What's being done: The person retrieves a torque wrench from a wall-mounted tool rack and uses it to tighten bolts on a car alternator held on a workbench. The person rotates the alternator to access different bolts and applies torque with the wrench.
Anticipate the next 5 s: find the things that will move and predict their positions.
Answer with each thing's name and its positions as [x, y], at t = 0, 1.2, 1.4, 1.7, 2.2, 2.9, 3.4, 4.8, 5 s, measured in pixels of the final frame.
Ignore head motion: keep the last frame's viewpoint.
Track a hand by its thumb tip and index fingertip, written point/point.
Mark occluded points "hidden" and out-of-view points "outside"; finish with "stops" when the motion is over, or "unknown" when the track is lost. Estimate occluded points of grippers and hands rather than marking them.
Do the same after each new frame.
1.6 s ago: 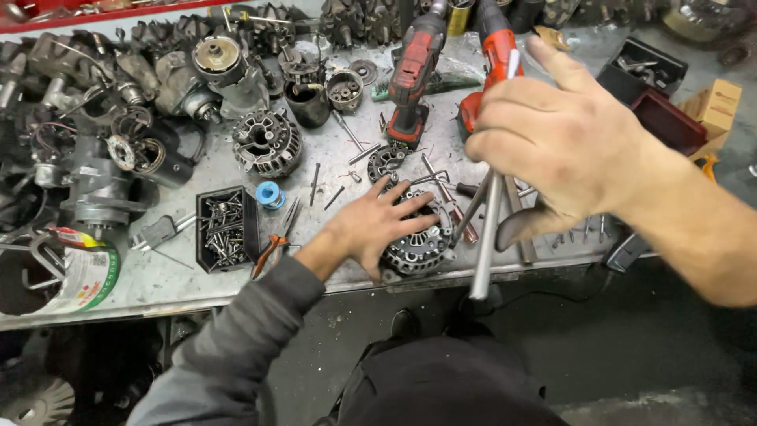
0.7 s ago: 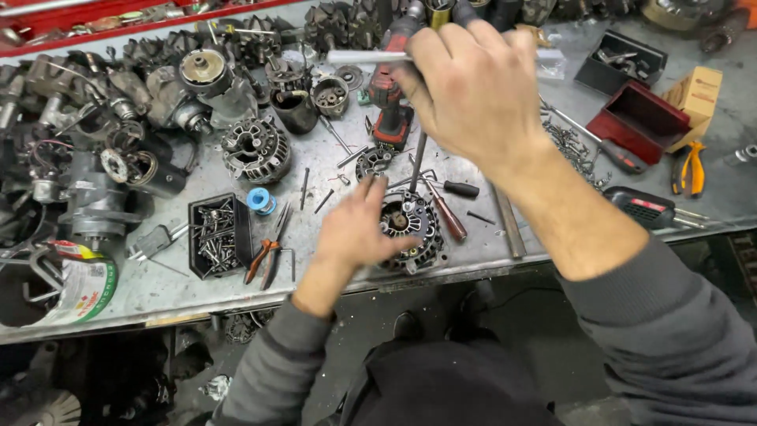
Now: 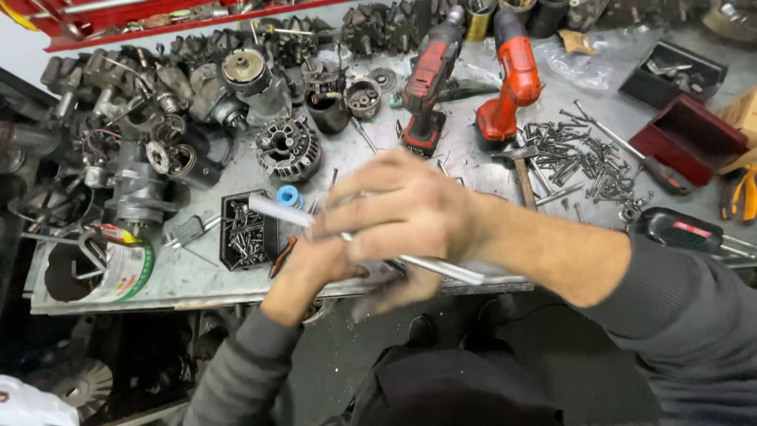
steel T-handle socket wrench: [367, 245] [495, 179] [519, 202] [518, 200] [487, 101] [368, 123] [364, 191] [487, 232] [482, 230]
round car alternator: [376, 258] [429, 241] [429, 250] [431, 250] [427, 235] [409, 221] [409, 221] [409, 221] [448, 255]
left hand: [371, 265]/[373, 221] [438, 274]/[394, 197] [388, 281]/[438, 202] [364, 284]/[432, 220] [463, 291]/[404, 218] [369, 254]/[355, 200] [375, 225]/[394, 181] [394, 284]/[434, 198] [391, 271]/[443, 230]
right hand: [346, 279]/[355, 249] [493, 252]/[484, 170] [501, 230]/[500, 180] [481, 231]/[510, 197] [438, 77]/[494, 98] [339, 190]/[353, 123] [397, 293]/[347, 201] [447, 288]/[481, 225] [434, 286]/[485, 231]

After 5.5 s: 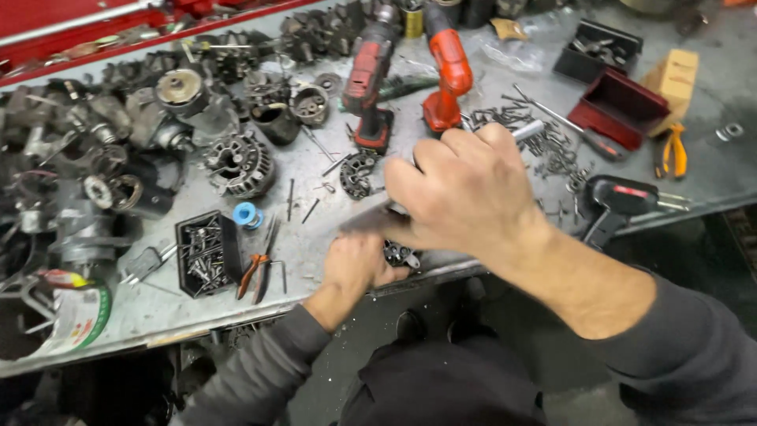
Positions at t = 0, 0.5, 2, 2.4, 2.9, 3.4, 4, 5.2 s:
steel T-handle socket wrench: [432, 189] [426, 211] [457, 162] [439, 233] [437, 214] [457, 192] [467, 198] [445, 199]
round car alternator: [393, 243] [385, 262] [353, 267] [350, 278] [341, 263] [356, 250] [350, 250] [340, 265]
left hand: [403, 277]/[381, 219] [389, 281]/[396, 211] [406, 280]/[385, 213] [376, 283]/[401, 215] [390, 283]/[395, 212] [402, 286]/[385, 213] [392, 290]/[385, 218] [406, 283]/[381, 214]
right hand: [351, 226]/[427, 193] [458, 223]/[380, 193] [455, 174]/[488, 153] [473, 270]/[397, 204] [483, 289]/[438, 201] [412, 231]/[479, 163] [466, 211]/[462, 185] [411, 173]/[445, 178]

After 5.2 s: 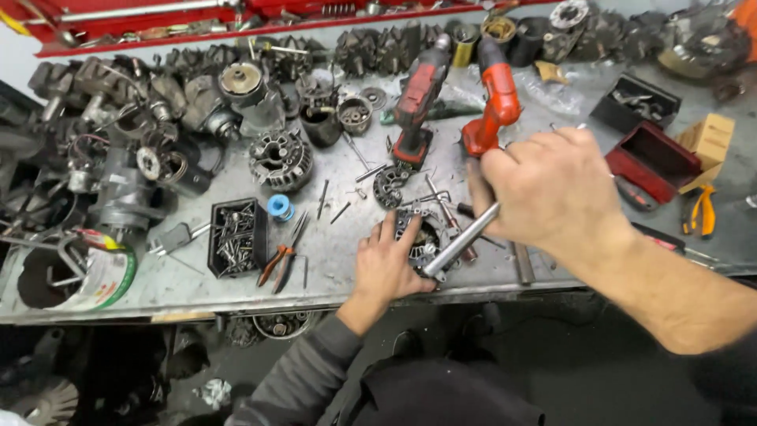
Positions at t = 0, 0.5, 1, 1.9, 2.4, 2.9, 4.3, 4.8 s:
steel T-handle socket wrench: [503, 207] [495, 194] [508, 201] [515, 206] [516, 208] [520, 205] [507, 206] [507, 207]
left hand: [430, 289]/[417, 217] [425, 287]/[428, 224] [419, 248]/[415, 231] [417, 252]/[417, 233] [419, 254]/[418, 235] [420, 254]/[420, 237] [414, 261]/[431, 243] [419, 259]/[425, 240]
right hand: [473, 178]/[506, 188] [474, 161]/[508, 169] [483, 171]/[521, 181] [483, 179]/[519, 188] [483, 179]/[518, 182] [482, 180]/[518, 181] [443, 195]/[488, 189] [450, 188]/[494, 188]

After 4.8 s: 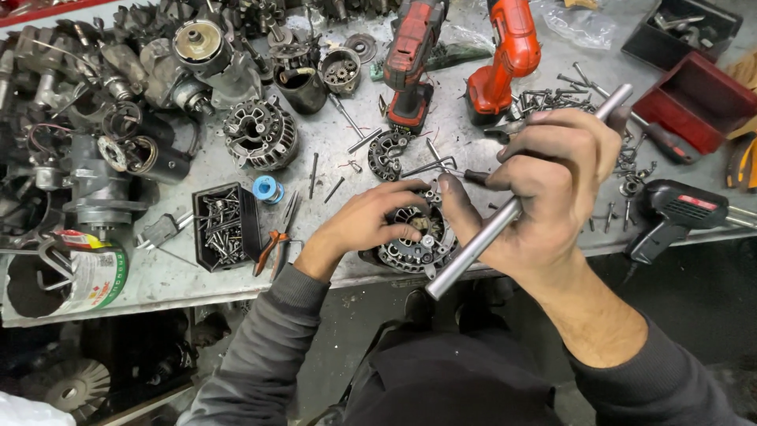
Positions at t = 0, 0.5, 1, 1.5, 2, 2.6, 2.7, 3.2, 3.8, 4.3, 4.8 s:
steel T-handle socket wrench: [523, 199] [524, 196] [534, 192] [524, 195] [490, 196] [475, 260] [478, 202] [562, 182] [585, 192] [466, 231] [555, 124]
left hand: [420, 241]/[426, 217] [422, 240]/[427, 217] [424, 231]/[422, 209] [429, 231]/[427, 213] [430, 226]/[425, 211] [429, 228]/[430, 200] [427, 227]/[426, 202] [425, 222]/[423, 204] [421, 226]/[417, 209] [417, 224]/[415, 202] [497, 208]/[505, 188]
right hand: [447, 174]/[504, 176] [450, 174]/[504, 173] [459, 167]/[516, 173] [459, 153]/[507, 189] [427, 163]/[475, 190] [498, 322]/[478, 273] [533, 226]/[469, 230] [509, 179]/[484, 174] [480, 146]/[441, 128] [444, 229]/[416, 221] [499, 135]/[464, 91]

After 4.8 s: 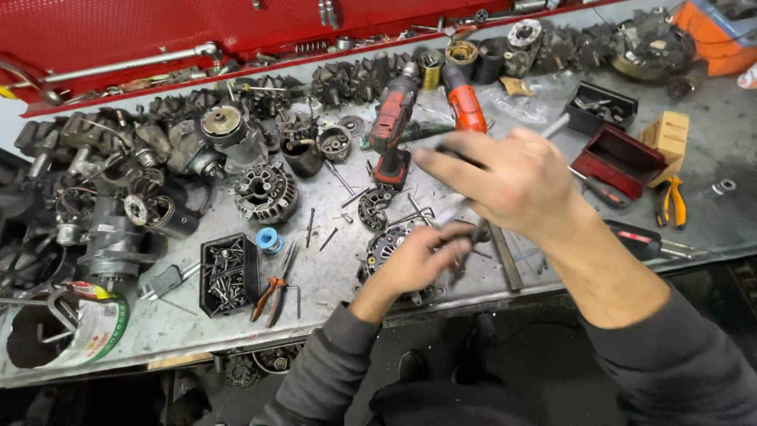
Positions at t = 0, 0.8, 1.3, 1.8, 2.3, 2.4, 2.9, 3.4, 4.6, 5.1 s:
steel T-handle socket wrench: [494, 178] [438, 152] [450, 152] [442, 152] [435, 136] [450, 133] [455, 147] [620, 154] [581, 259] [494, 231]
left hand: [465, 248]/[472, 233] [423, 216]/[429, 201] [438, 216]/[433, 201] [436, 216]/[442, 198] [436, 201]/[438, 183] [433, 208]/[440, 189] [444, 232]/[443, 201] [420, 256]/[431, 239] [411, 321]/[383, 250] [413, 321]/[387, 251]
right hand: [450, 182]/[422, 151] [406, 137]/[404, 101] [467, 127]/[428, 162] [408, 170]/[420, 149] [416, 175]/[421, 165] [425, 167]/[429, 156] [419, 170]/[431, 153] [552, 157]/[539, 162] [579, 222]/[558, 181] [507, 214]/[467, 206]

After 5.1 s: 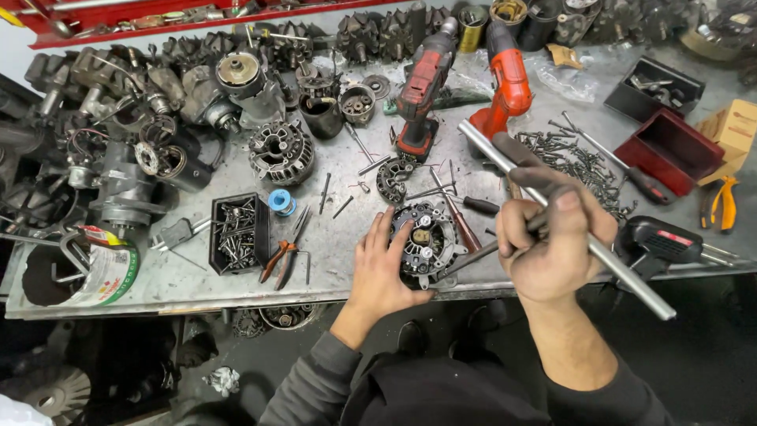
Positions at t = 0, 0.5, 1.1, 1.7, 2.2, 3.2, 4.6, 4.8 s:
steel T-handle socket wrench: [550, 215] [533, 276] [498, 235] [462, 227] [525, 204] [469, 165] [645, 203] [677, 243]
round car alternator: [423, 245] [422, 247] [418, 244] [413, 246] [416, 239] [405, 227] [408, 241] [407, 244]
left hand: [428, 295]/[409, 221] [417, 294]/[414, 222] [414, 295]/[408, 220] [418, 291]/[399, 222] [429, 289]/[402, 218] [426, 229]/[430, 217] [419, 288]/[427, 252] [425, 283]/[428, 256]
right hand: [572, 198]/[520, 183] [484, 250]/[464, 266] [411, 304]/[409, 318] [403, 281]/[428, 314] [481, 207]/[487, 221] [467, 159]/[446, 131] [565, 200]/[568, 188] [614, 224]/[619, 212]

